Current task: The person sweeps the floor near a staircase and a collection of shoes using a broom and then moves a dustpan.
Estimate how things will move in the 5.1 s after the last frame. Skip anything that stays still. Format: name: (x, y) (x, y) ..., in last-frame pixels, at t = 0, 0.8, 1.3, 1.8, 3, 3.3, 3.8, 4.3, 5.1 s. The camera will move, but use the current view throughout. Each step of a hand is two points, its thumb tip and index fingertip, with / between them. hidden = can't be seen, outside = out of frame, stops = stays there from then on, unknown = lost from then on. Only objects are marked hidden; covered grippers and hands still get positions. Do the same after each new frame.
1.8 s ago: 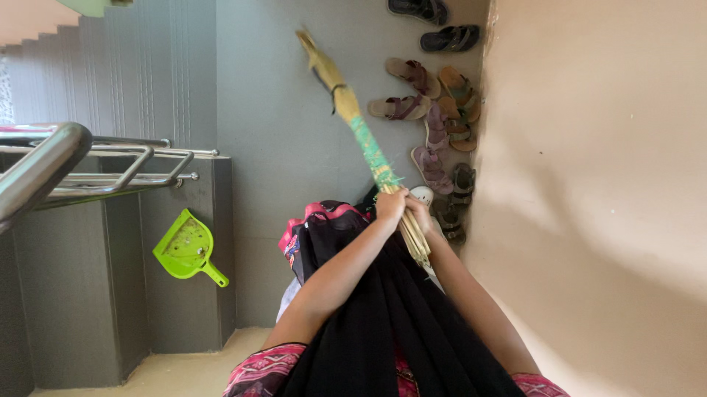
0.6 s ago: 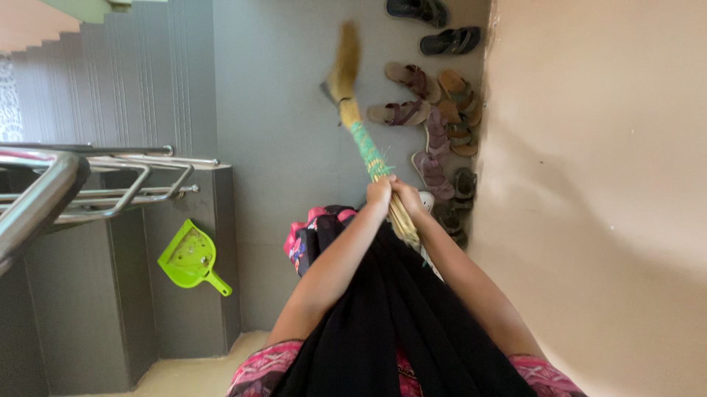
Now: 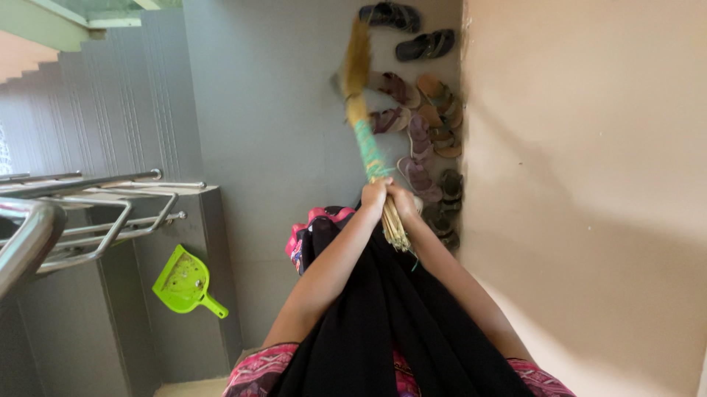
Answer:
grass broom with green-wrapped handle: (367, 143) (438, 87) (435, 68) (432, 55) (393, 73) (371, 91) (378, 66) (334, 86) (320, 75)
left hand: (389, 178)/(390, 184) (454, 151)/(439, 157) (454, 120)/(444, 128) (443, 95)/(433, 103) (422, 117)/(421, 129) (402, 117)/(406, 125) (402, 106)/(401, 117) (390, 108)/(389, 120) (377, 99)/(378, 112)
right hand: (387, 184)/(382, 187) (456, 160)/(443, 153) (455, 122)/(442, 124) (444, 97)/(430, 107) (428, 126)/(424, 116) (407, 123)/(399, 122) (408, 114)/(403, 104) (398, 113)/(389, 102) (386, 100)/(376, 91)

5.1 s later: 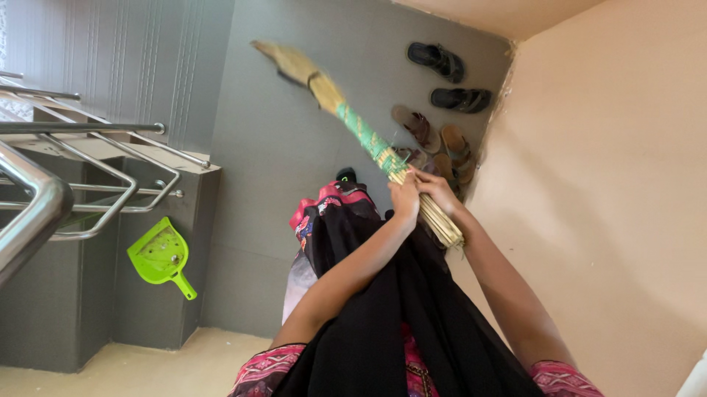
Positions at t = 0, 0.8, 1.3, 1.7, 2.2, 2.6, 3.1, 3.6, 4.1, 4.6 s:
grass broom with green-wrapped handle: (362, 133) (351, 115) (343, 110) (343, 86) (375, 128) (357, 168) (382, 216) (375, 236) (344, 243) (339, 242)
left hand: (407, 172)/(403, 180) (395, 157)/(390, 166) (378, 135)/(385, 138) (369, 122)/(379, 125) (414, 174)/(413, 180) (382, 197)/(389, 201) (391, 251)/(392, 253) (394, 285)/(381, 284) (363, 277)/(369, 278) (361, 266)/(369, 265)
right hand: (417, 184)/(409, 168) (400, 167)/(396, 148) (381, 142)/(379, 128) (369, 130)/(371, 112) (421, 188)/(419, 164) (386, 207)/(386, 195) (392, 263)/(392, 250) (395, 302)/(390, 283) (365, 297)/(366, 276) (361, 287)/(365, 268)

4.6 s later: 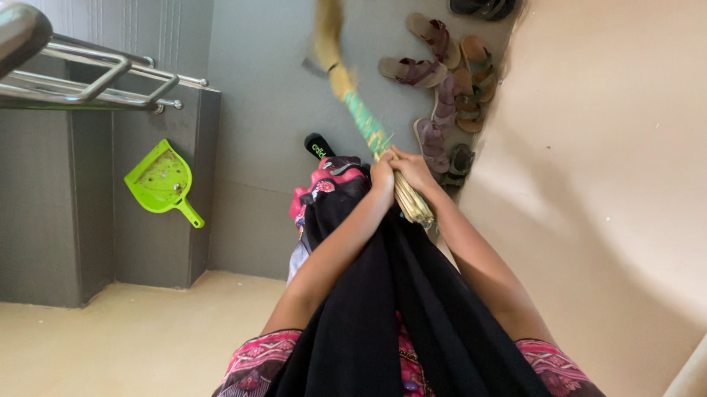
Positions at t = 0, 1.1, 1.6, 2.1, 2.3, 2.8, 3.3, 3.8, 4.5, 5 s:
grass broom with green-wrapped handle: (365, 120) (358, 171) (350, 189) (329, 207) (354, 228) (322, 222) (350, 245) (324, 227) (325, 235) (331, 253)
left hand: (388, 151)/(397, 154) (367, 219)/(362, 219) (376, 244)/(359, 239) (347, 252)/(332, 245) (360, 285)/(345, 271) (328, 260)/(319, 257) (348, 285)/(347, 279) (338, 279)/(319, 260) (335, 274)/(324, 263) (337, 278)/(341, 282)
right hand: (393, 163)/(395, 149) (368, 233)/(372, 215) (376, 259)/(367, 249) (346, 265)/(338, 262) (361, 295)/(360, 277) (329, 273)/(325, 264) (346, 289)/(339, 283) (337, 289)/(328, 284) (334, 282)/(326, 279) (334, 288)/(325, 293)

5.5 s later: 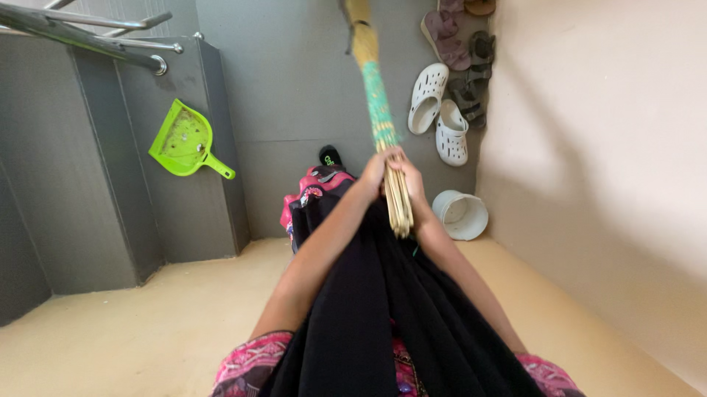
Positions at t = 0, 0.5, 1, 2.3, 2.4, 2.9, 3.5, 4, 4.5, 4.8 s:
grass broom with green-wrapped handle: (378, 101) (369, 141) (391, 154) (372, 139) (377, 148) (349, 141) (305, 153) (309, 174) (329, 227) (305, 238)
left hand: (397, 149)/(400, 160) (376, 170)/(383, 175) (397, 189)/(400, 194) (388, 188)/(389, 195) (387, 189)/(388, 197) (371, 199)/(373, 206) (300, 209)/(299, 213) (313, 226)/(313, 235) (301, 260)/(301, 267) (283, 284)/(283, 291)
right hand: (394, 162)/(386, 155) (375, 182)/(370, 175) (395, 199)/(390, 187) (388, 203)/(381, 194) (384, 200)/(377, 199) (372, 213)/(371, 196) (292, 224)/(298, 205) (308, 241)/(310, 226) (292, 272)/(304, 261) (269, 297)/(281, 283)

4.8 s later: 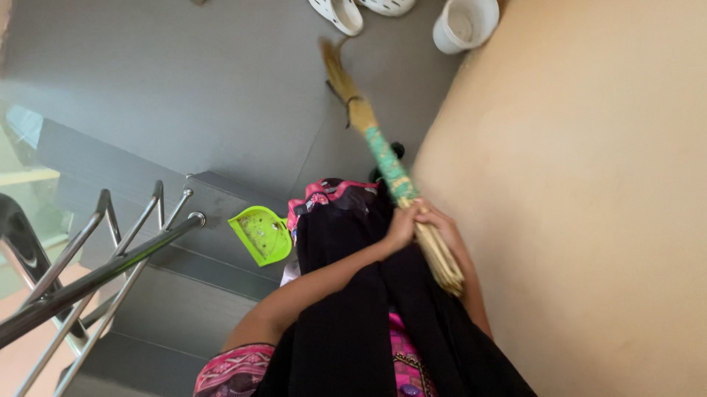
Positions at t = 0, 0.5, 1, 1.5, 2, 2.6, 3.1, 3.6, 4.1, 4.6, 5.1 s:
grass broom with green-wrapped handle: (386, 158) (392, 176) (432, 175) (384, 192) (436, 174) (424, 154) (423, 130) (409, 128) (372, 157) (400, 202) (429, 172)
left hand: (417, 201)/(425, 207) (408, 208)/(415, 217) (446, 232)/(449, 236) (406, 227)/(407, 235) (438, 225)/(429, 227) (426, 209)/(422, 207) (422, 178)/(417, 181) (425, 160)/(431, 168) (405, 204)/(407, 207) (415, 232)/(420, 242) (438, 221)/(444, 227)
right hand: (419, 214)/(415, 201) (412, 219)/(406, 212) (451, 249)/(449, 227) (412, 239)/(401, 233) (436, 242)/(436, 224) (427, 224)/(426, 204) (421, 192)/(421, 175) (429, 171)/(419, 169) (416, 220)/(413, 202) (417, 242)/(407, 237) (441, 238)/(440, 219)

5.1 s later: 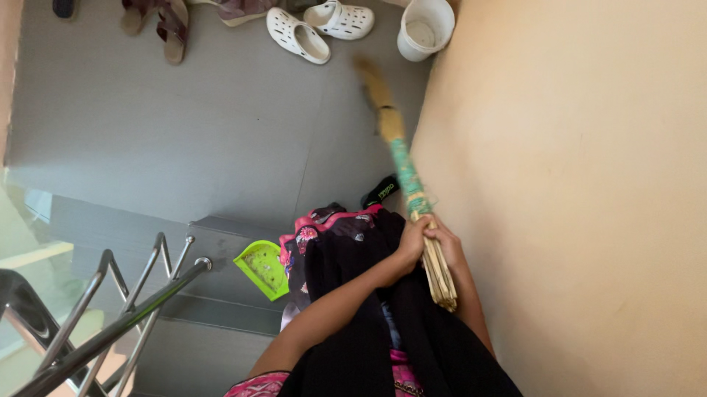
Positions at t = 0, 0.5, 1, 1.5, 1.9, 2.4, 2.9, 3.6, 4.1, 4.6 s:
grass broom with green-wrapped handle: (405, 171) (356, 177) (337, 165) (304, 172) (309, 164) (309, 111) (294, 108) (286, 134) (305, 138) (295, 96)
left hand: (425, 216)/(433, 222) (376, 206)/(386, 209) (366, 199)/(374, 201) (348, 203)/(353, 201) (341, 176)/(354, 177) (342, 128)/(357, 128) (336, 121)/(349, 120) (335, 140)/(345, 141) (335, 142)/(348, 139) (322, 117)/(335, 118)
right hand: (430, 233)/(427, 215) (381, 215)/(376, 212) (371, 211)/(369, 194) (357, 215)/(351, 198) (348, 185)/(340, 175) (352, 133)/(348, 119) (352, 121)/(341, 112) (351, 141)/(335, 133) (346, 146)/(342, 148) (329, 123)/(325, 115)

